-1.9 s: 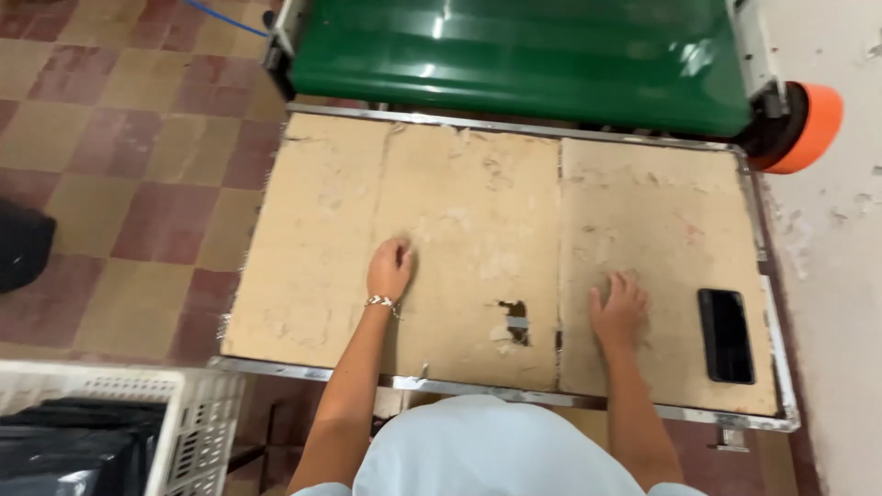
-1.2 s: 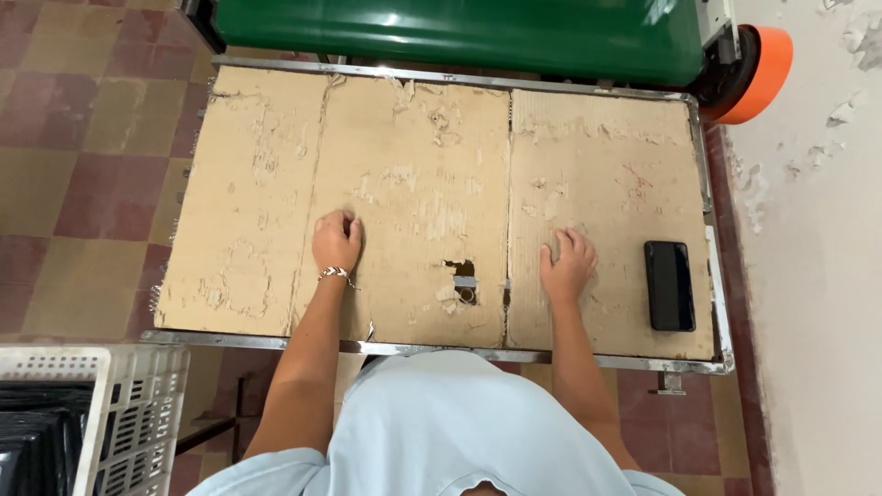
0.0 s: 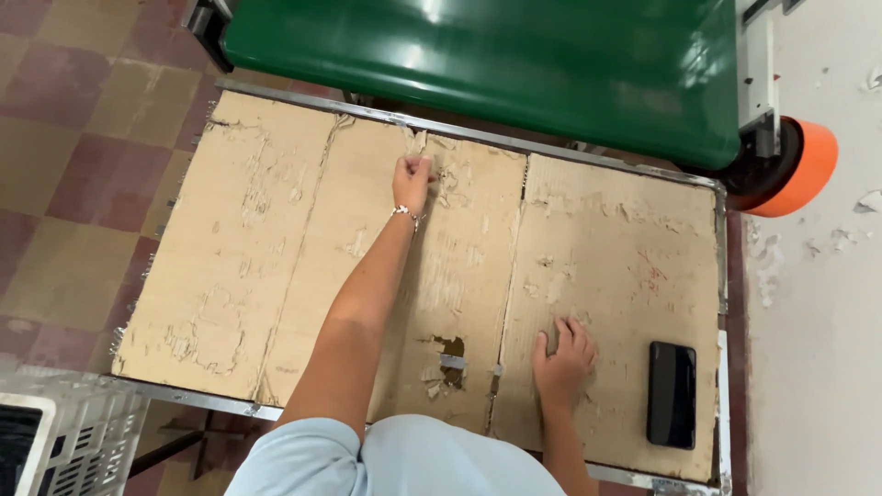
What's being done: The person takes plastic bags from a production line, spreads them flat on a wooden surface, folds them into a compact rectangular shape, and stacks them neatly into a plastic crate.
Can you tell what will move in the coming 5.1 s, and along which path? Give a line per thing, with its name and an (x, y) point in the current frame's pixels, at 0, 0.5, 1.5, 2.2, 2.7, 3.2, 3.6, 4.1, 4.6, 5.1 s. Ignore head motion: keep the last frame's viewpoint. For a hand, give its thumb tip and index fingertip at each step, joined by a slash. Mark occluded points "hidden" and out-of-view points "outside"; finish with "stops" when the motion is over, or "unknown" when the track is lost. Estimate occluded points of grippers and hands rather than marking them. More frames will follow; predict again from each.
black plastic bag bundle: hidden (443, 52) (393, 274) (377, 307) (366, 318) (373, 325) (407, 310) outside (414, 316) (431, 215)
left hand: (427, 158)/(422, 163) (410, 110)/(413, 115) (286, 402)/(295, 397) (443, 434)/(420, 378) (483, 425)/(498, 417) (327, 449)/(315, 374) (237, 406)/(236, 374) outside (125, 206)/(110, 184) (232, 235)/(201, 232)
right hand: (543, 335)/(557, 320) (545, 335)/(556, 321) (570, 328)/(569, 296) (547, 342)/(526, 350) (548, 370)/(534, 369) (524, 379)/(545, 370) (576, 338)/(580, 303) unknown

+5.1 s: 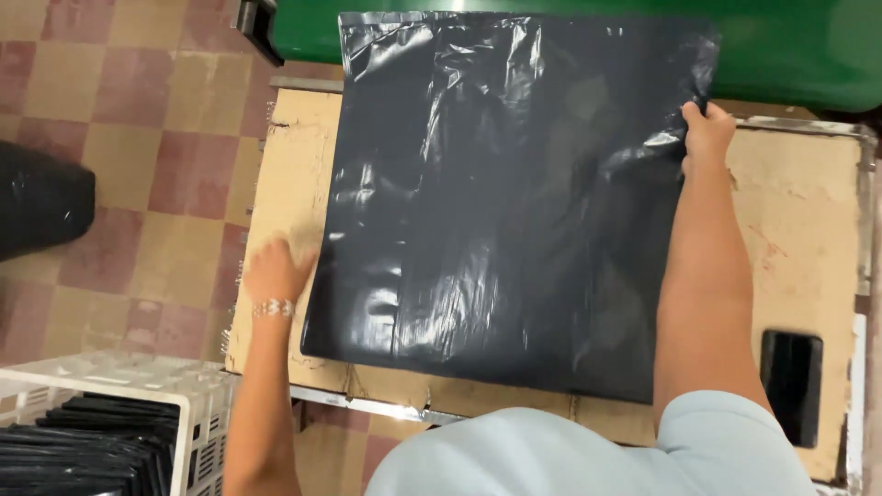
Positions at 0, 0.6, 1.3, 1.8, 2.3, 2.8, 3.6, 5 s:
black plastic bag bundle: (503, 200) (493, 219) (475, 291) (484, 251) (493, 236) (502, 233) (485, 281) (486, 282)
left hand: (316, 252)/(288, 252) (312, 326)/(313, 332) (443, 397)/(444, 369) (460, 324)/(456, 283) (457, 217)/(443, 176) (476, 198)/(464, 166) (402, 208)/(396, 179) (320, 187)/(314, 188)
right hand: (688, 104)/(687, 109) (674, 366)/(678, 380) (463, 415)/(475, 397) (479, 320)/(496, 282) (520, 210)/(537, 172) (672, 105)/(688, 94) (675, 235)/(657, 244) (704, 196)/(704, 199)

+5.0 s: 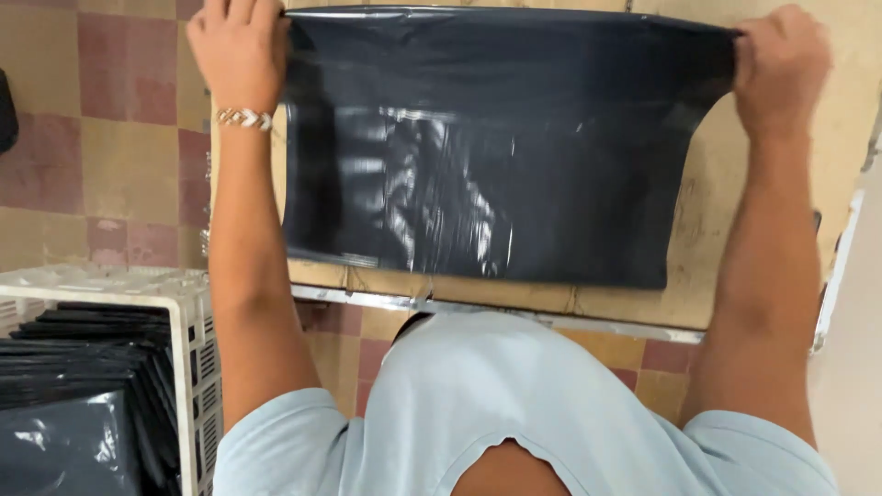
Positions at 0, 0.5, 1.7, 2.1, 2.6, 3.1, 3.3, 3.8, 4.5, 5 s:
black plastic bag bundle: (489, 145) (479, 206) (483, 203) (486, 202) (486, 267) (553, 237) (557, 233) (547, 228) (385, 308) outside
left hand: (284, 24)/(275, 23) (309, 261)/(307, 250) (432, 197)/(412, 144) (366, 266)/(371, 244) (458, 261)/(455, 268) (452, 225)/(447, 230) (463, 223)/(452, 224) (543, 191)/(529, 159) outside/(286, 482) outside
right hand: (745, 29)/(742, 35) (642, 288)/(629, 283) (533, 192)/(576, 151) (444, 276)/(457, 230) (428, 333)/(428, 324) (525, 317)/(525, 303) (530, 315)/(524, 308) (583, 321)/(578, 309) (439, 344)/(439, 309) (73, 475)/(48, 454)

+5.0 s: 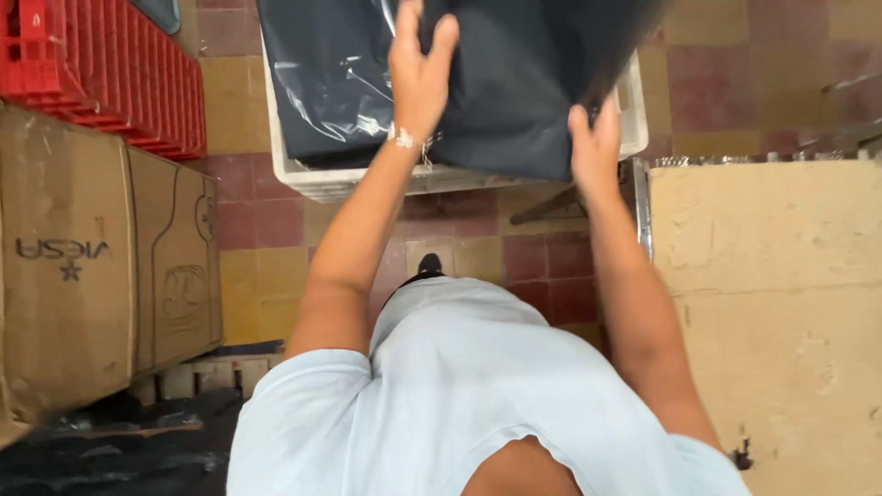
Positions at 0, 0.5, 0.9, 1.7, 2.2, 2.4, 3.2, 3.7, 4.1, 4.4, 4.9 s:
black plastic bag bundle: (524, 76) (500, 42) (492, 20) (498, 24) (477, 34) stops
left hand: (450, 25)/(440, 10) outside outside outside (564, 114)/(573, 72) (567, 266)/(576, 246) (674, 422)/(681, 412) (738, 392)/(739, 385) (816, 374)/(816, 367) (871, 373)/(864, 369) outside
right hand: (577, 113)/(591, 85) (567, 21)/(575, 18) (530, 34)/outside (514, 63)/(553, 6) (624, 203)/(640, 192) (691, 315)/(700, 308) outside outside stops

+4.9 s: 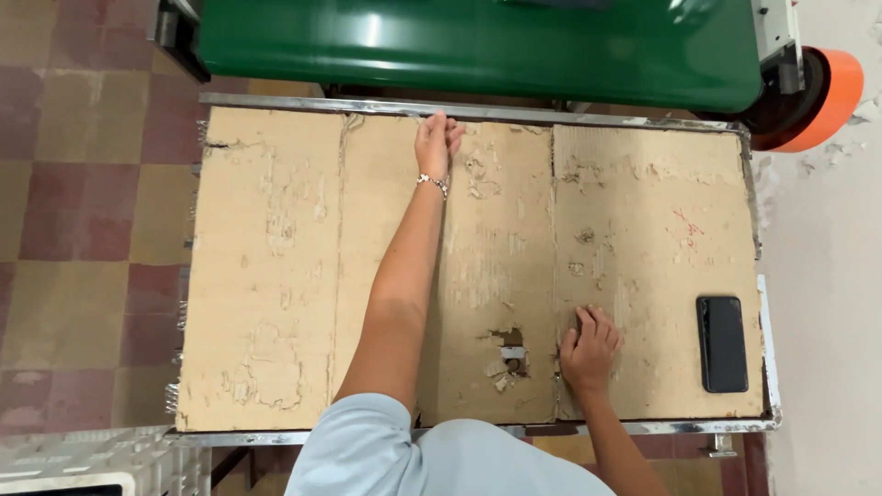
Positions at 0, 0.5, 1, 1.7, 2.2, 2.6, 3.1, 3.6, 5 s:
black plastic bag bundle: (551, 4) (438, 99) (494, 289) (464, 389) (463, 415) (458, 418) (461, 411) (436, 419) (446, 329)
left hand: (440, 110)/(444, 115) (421, 113)/(425, 118) (415, 305)/(410, 268) outside outside/(344, 492) (299, 489)/(305, 495) (307, 470)/(301, 493) (319, 484)/(314, 483) (262, 453)/(255, 424)
right hand: (573, 330)/(579, 308) (576, 332)/(581, 312) (606, 322)/(577, 300) (601, 408)/(599, 383) (611, 459)/(609, 443) (616, 454)/(621, 443) (612, 450)/(622, 452) (589, 462)/(567, 458) (596, 419)/(609, 408)

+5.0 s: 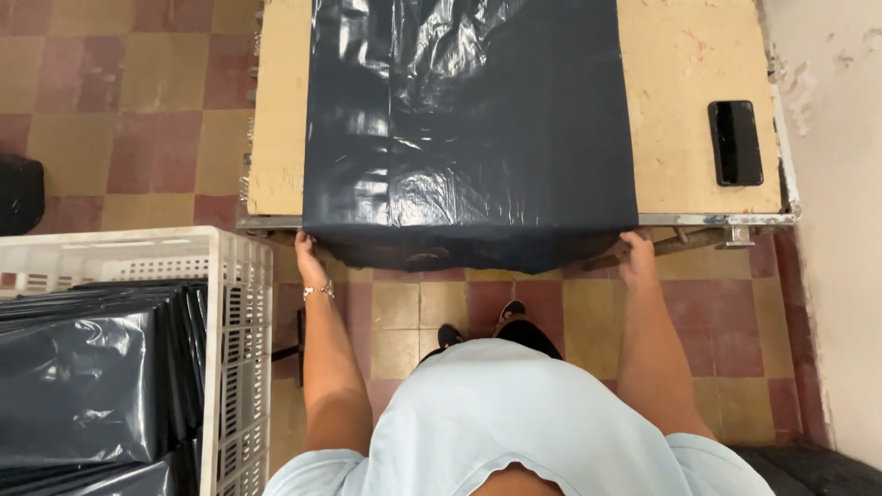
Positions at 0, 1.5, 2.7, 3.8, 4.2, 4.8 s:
black plastic bag bundle: (469, 124) (483, 24) (476, 51) (476, 38) (481, 37) (474, 97)
left hand: (314, 237)/(307, 225) (324, 147)/(315, 159) (433, 97)/(423, 61) outside (404, 1)/outside (300, 63)/(304, 41)
right hand: (614, 233)/(628, 228) (636, 138)/(639, 145) (505, 101)/(516, 61) outside outside (625, 17)/(627, 13)

